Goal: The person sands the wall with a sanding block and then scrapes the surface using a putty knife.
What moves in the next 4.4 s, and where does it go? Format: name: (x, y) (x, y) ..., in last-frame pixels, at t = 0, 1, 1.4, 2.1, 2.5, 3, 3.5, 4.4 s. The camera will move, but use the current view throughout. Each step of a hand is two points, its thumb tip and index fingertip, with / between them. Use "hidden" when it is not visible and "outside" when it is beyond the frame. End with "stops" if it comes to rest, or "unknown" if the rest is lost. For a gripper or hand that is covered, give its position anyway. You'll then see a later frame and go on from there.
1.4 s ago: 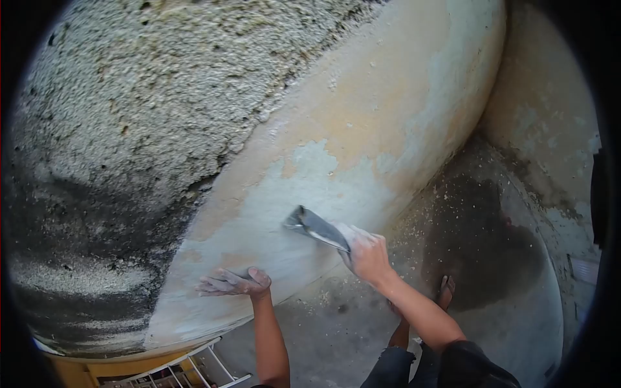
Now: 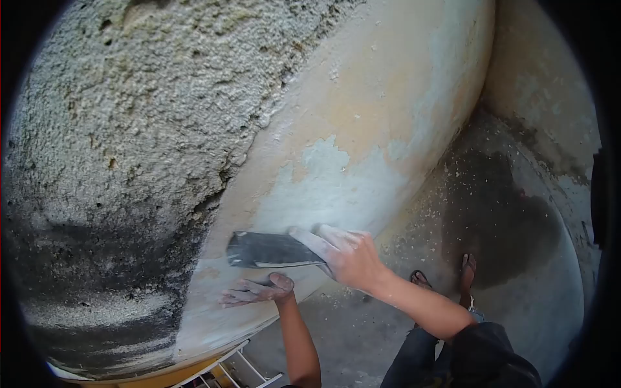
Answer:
dark gray folded sandpaper block: (272, 250) (276, 257) (278, 252) (279, 251) (267, 253) (288, 246) (289, 247) (299, 228)
right hand: (316, 257)/(300, 228) (316, 266)/(300, 240) (329, 257)/(304, 233) (325, 254)/(307, 230) (326, 250)/(306, 229) (332, 250)/(317, 226) (341, 248)/(318, 223) (341, 244)/(330, 209)

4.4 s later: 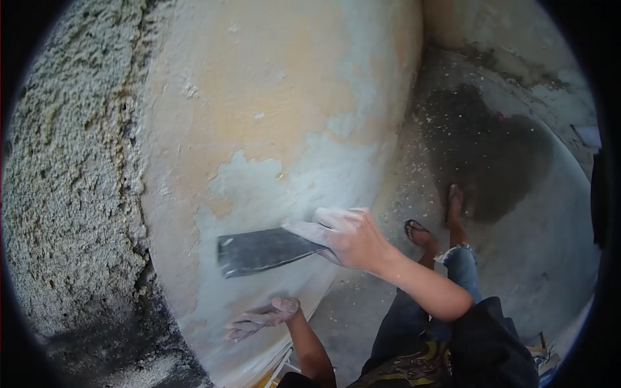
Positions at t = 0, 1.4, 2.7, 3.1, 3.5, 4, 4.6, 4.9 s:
dark gray folded sandpaper block: (267, 249) (247, 256) (299, 220) (283, 226) (256, 237) (262, 234) (239, 246) (287, 225)
right hand: (320, 247)/(289, 219) (318, 243)/(285, 217) (340, 220)/(314, 189) (330, 220)/(300, 193) (323, 221)/(290, 194) (324, 227)/(295, 199) (315, 237)/(279, 209) (333, 230)/(309, 199)

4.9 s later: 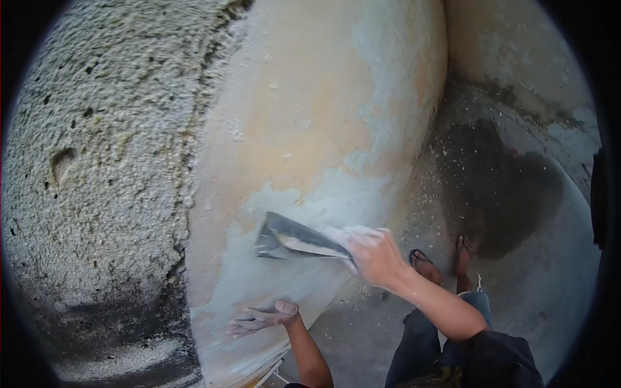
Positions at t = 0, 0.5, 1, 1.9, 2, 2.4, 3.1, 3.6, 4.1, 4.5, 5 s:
dark gray folded sandpaper block: (298, 241) (261, 244) (327, 216) (291, 216) (255, 217) (256, 217) (274, 233) (277, 224) (344, 211) (339, 212) (270, 233)
right hand: (337, 250)/(320, 221) (324, 242)/(299, 217) (349, 233)/(338, 207) (344, 242)/(333, 212) (328, 242)/(316, 213) (324, 234)/(310, 207) (331, 239)/(317, 216) (331, 235)/(319, 209) (366, 225)/(358, 210) (357, 234)/(352, 210) (330, 242)/(324, 216)

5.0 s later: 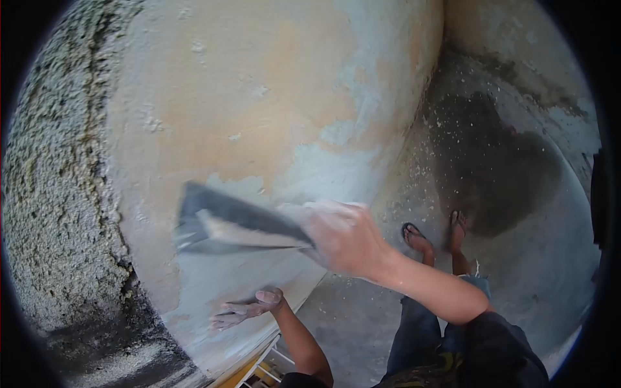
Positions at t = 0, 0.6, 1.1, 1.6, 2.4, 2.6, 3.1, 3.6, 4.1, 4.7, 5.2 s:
dark gray folded sandpaper block: (236, 226) (283, 234) (279, 230) (267, 225) (303, 206) (317, 202) (290, 208) (385, 182) (520, 233) (560, 210) (542, 284)
right hand: (307, 232)/(297, 203) (306, 238)/(288, 220) (328, 234)/(317, 211) (315, 229)/(304, 204) (343, 208)/(334, 185) (358, 201)/(344, 180) (343, 205)/(324, 180) (401, 210)/(405, 182) (520, 266)/(529, 239) (562, 231)/(567, 218) (541, 300)/(548, 285)

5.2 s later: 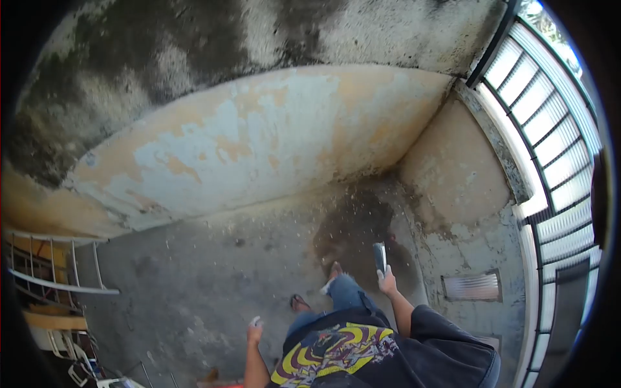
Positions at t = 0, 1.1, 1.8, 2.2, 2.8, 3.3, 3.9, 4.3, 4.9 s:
dark gray folded sandpaper block: (380, 258) (420, 288) (421, 263) (422, 259) (431, 269) (414, 247) (401, 237) (404, 205) (349, 119)
left hand: (263, 321)/(260, 315) (301, 326)/(293, 319) (325, 349)/(317, 346) (330, 355)/(322, 353) (321, 330)/(313, 327) (275, 287)/(273, 287) (263, 267)/(262, 266) (276, 250)/(273, 247) (324, 125)/(311, 106)
right hand: (378, 270)/(384, 267) (416, 297)/(419, 296) (422, 273)/(426, 268) (423, 270)/(425, 266) (430, 279)/(434, 276) (413, 256)/(418, 256) (398, 245)/(404, 246) (401, 214)/(403, 217) (353, 131)/(356, 129)

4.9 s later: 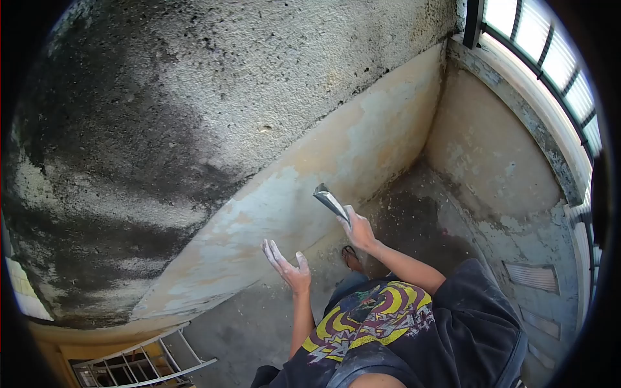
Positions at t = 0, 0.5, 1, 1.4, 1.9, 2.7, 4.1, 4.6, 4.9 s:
dark gray folded sandpaper block: (330, 202) (298, 185) (303, 191) (302, 183) (304, 191) (286, 187) (293, 196) (281, 189) (280, 189)
left hand: (297, 252)/(271, 241) (270, 222)/(242, 214) (270, 217)/(244, 208) (270, 214)/(244, 206) (269, 215)/(245, 206) (269, 217)/(242, 207) stops
right hand: (340, 218)/(344, 209) (306, 200)/(310, 189) (309, 203)/(314, 194) (304, 199)/(311, 191) (307, 202)/(315, 195) (296, 203)/(302, 194) (300, 209)/(304, 201) stops

